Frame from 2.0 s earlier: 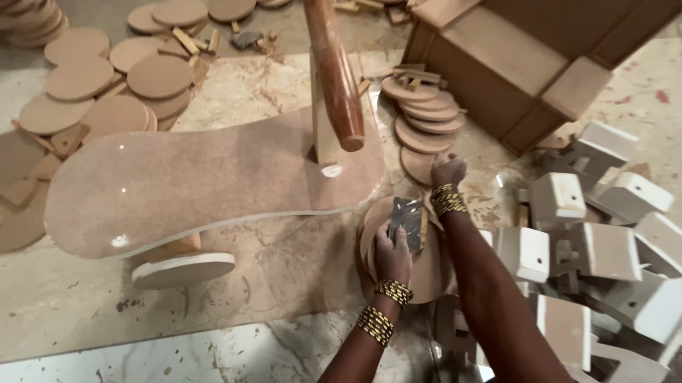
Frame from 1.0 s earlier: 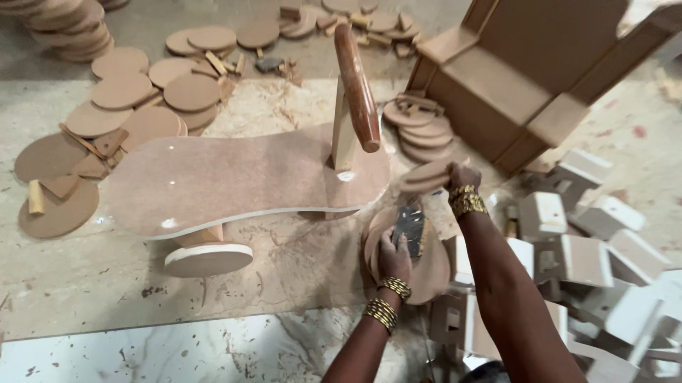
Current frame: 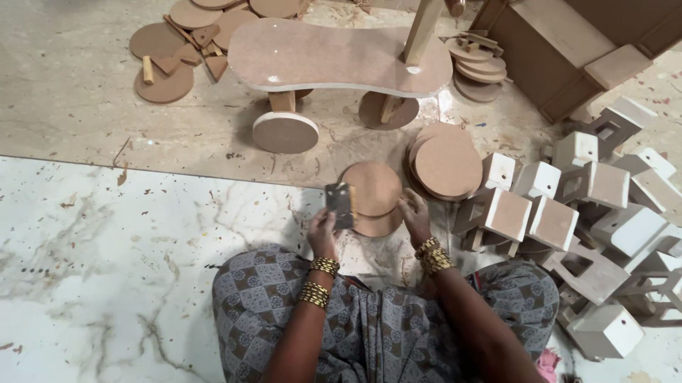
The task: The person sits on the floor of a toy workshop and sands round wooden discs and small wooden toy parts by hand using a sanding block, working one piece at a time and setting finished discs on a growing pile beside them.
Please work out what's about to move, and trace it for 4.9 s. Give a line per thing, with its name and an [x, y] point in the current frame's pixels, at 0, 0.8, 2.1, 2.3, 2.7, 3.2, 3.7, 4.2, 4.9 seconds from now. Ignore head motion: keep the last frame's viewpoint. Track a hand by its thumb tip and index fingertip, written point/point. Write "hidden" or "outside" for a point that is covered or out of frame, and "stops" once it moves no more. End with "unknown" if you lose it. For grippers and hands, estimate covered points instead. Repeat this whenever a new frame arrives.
dark sanding block: [340, 205] [376, 206] [356, 216] [358, 212] [362, 209] [387, 206] [373, 210] [362, 209] [362, 204]
round wooden disc: [370, 187] [351, 173] [341, 227] [350, 230] [354, 226] [361, 217] [357, 224] [350, 228] [348, 222]
round wooden disc: [375, 215] [395, 176] stops
left hand: [331, 211]/[330, 207] [337, 169]/[326, 172] [356, 222]/[349, 219] [359, 229]/[355, 219] [359, 226]/[356, 221] [360, 229]/[350, 222] [360, 227]/[353, 222] [361, 227]/[357, 225] [360, 220]/[357, 215]
right hand: [396, 199]/[400, 188] [382, 207]/[378, 204] [360, 225]/[359, 205] [363, 225]/[362, 205] [371, 221]/[368, 198] [385, 213]/[374, 192] [375, 220]/[369, 195] [368, 226]/[367, 198] [370, 220]/[367, 196]

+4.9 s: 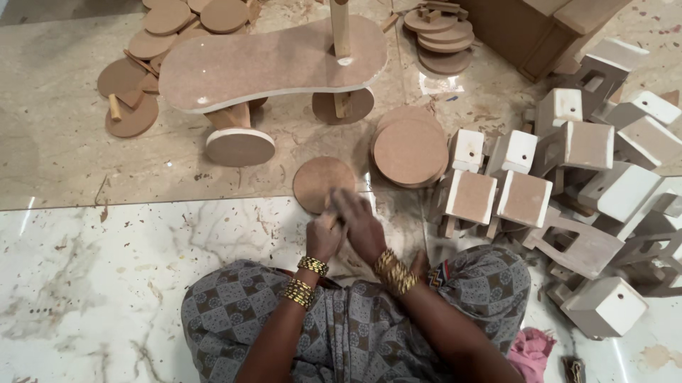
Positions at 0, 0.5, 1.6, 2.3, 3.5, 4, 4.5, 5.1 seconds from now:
dark sanding block: [337, 203] [331, 214] [350, 191] [315, 228] [338, 206] [405, 190] [399, 203] [387, 206]
round wooden disc: [334, 221] [333, 228] [328, 208] [314, 203] [351, 221] [371, 171] [411, 159] [403, 155]
left hand: [342, 218]/[340, 213] [343, 224]/[340, 224] [309, 202]/[314, 203] [272, 193]/[286, 189] [330, 229]/[325, 209] [348, 186]/[346, 173] [381, 187]/[369, 170] [378, 168]/[378, 170]
right hand: [348, 218]/[339, 195] [346, 224]/[331, 203] [357, 208]/[352, 185] [326, 254]/[311, 231] [343, 219]/[334, 198] [398, 193]/[404, 179] [389, 212]/[389, 209] [387, 199]/[385, 198]

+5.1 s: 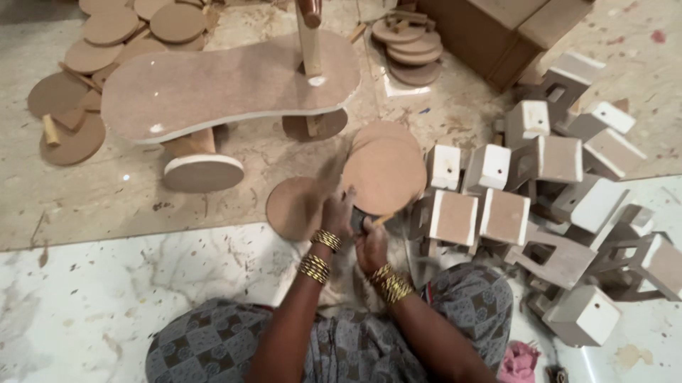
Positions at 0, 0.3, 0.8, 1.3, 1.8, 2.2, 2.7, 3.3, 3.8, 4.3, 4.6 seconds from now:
dark sanding block: [365, 221] [357, 216] [355, 210] [353, 212] [348, 209] [340, 214] [357, 197] [330, 225] [330, 224] [332, 198] [332, 207]
round wooden disc: [382, 176] [399, 172] stops
round wooden disc: [296, 207] [296, 207] [313, 210] [329, 220] [331, 233] [301, 251] [312, 255] [312, 247] [325, 266] [323, 241] [318, 241]
left hand: [354, 183]/[354, 185] [333, 179]/[320, 169] [306, 204]/[273, 184] [324, 207]/[304, 192] [314, 212]/[304, 207] [280, 223]/[272, 217] [298, 225]/[291, 219] [298, 221]/[298, 219] [319, 244]/[316, 239] [320, 236]/[313, 230] [314, 239]/[303, 244]
right hand: [364, 214]/[362, 213] [355, 217]/[352, 216] [364, 207]/[357, 200] [359, 208]/[355, 207] [359, 202]/[354, 200] [347, 219]/[340, 216] [363, 202]/[361, 196] [325, 242]/[321, 217] [335, 229]/[323, 219] [329, 223]/[328, 193] [331, 215]/[321, 200]

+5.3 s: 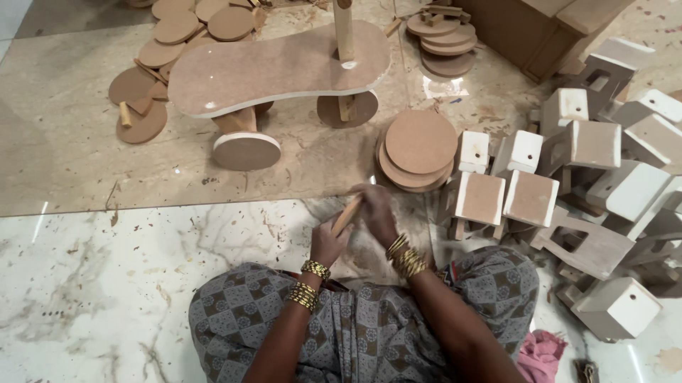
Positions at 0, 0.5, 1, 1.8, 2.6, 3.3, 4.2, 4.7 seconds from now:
dark sanding block: [359, 193] [368, 203] [348, 198] [362, 198] [360, 193] [389, 178] [345, 198] [352, 189]
round wooden disc: [345, 218] [344, 220] [337, 223] [337, 221] [342, 213] [354, 204] [343, 208] [339, 207]
left hand: [351, 226]/[343, 215] [342, 225]/[336, 228] [343, 227]/[337, 226] [331, 217]/[329, 219] [315, 202]/[328, 208] [332, 220]/[335, 214] [331, 231]/[323, 213] [327, 227]/[325, 213]
right hand: [361, 203]/[351, 193] [369, 211]/[356, 190] [348, 218]/[344, 194] [364, 209]/[353, 184] [358, 225]/[361, 192] [394, 188]/[398, 173] [344, 223]/[336, 203] [347, 207]/[345, 189]

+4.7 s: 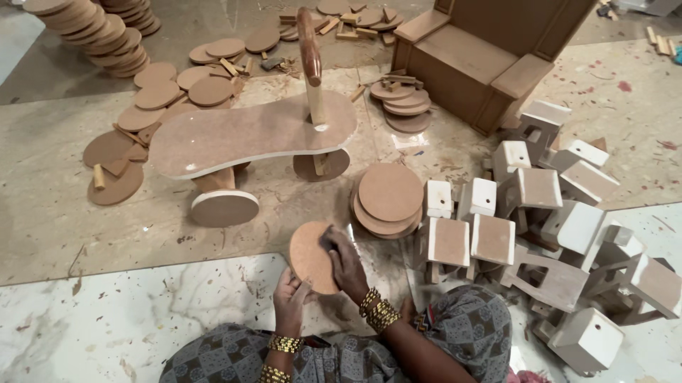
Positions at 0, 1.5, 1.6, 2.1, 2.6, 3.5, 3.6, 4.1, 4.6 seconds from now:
dark sanding block: [329, 239] [347, 251] [354, 244] [323, 254] [325, 239] [335, 245] [345, 241] [359, 264] [357, 254]
round wooden disc: [318, 257] [317, 257] [321, 256] [316, 266] [322, 269] [321, 276] [319, 266] [317, 258] [327, 223]
left hand: [307, 279]/[303, 265] [310, 267]/[303, 267] [311, 273]/[304, 280] [287, 257]/[297, 270] [302, 261]/[311, 281] [321, 261]/[312, 261] [314, 255]/[310, 260] [286, 262]/[292, 258] [323, 234]/[318, 234]
right hand: [326, 257]/[323, 239] [341, 242]/[335, 239] [341, 247]/[337, 237] [327, 268]/[320, 251] [329, 256]/[329, 231] [330, 240]/[327, 235] [342, 228]/[337, 234] [366, 251]/[359, 256] [389, 242]/[355, 237]

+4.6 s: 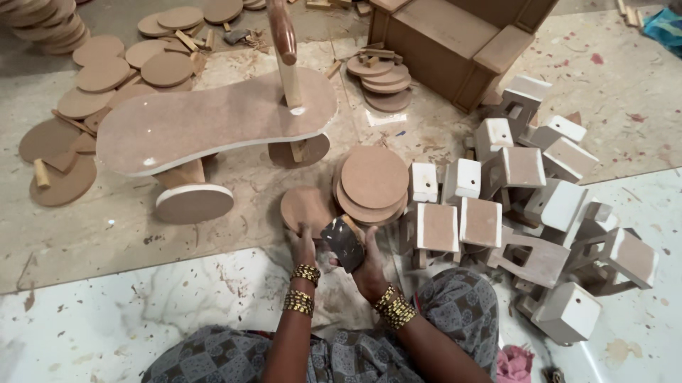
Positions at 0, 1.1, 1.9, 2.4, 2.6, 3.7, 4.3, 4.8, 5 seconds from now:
dark sanding block: [342, 243] [359, 230] [287, 271] [324, 241] [297, 264] [314, 249] [328, 242] [313, 248] [318, 250]
round wooden disc: [374, 177] [329, 174] [295, 273] [304, 273] [301, 268] [300, 267] [308, 266] [291, 246] [289, 243]
left hand: [304, 222]/[298, 221] [357, 184]/[337, 173] [267, 246]/[273, 236] [288, 256]/[289, 246] [277, 249]/[281, 235] [281, 251]/[282, 245] [305, 260]/[301, 252] [260, 254]/[262, 248] [260, 239]/[255, 239]
right hand: [374, 228]/[339, 225] [383, 224]/[366, 214] [297, 283]/[293, 258] [316, 260]/[314, 232] [302, 299]/[303, 262] [320, 266]/[310, 242] [319, 258]/[319, 233] [328, 263]/[316, 243] [330, 259]/[323, 236]

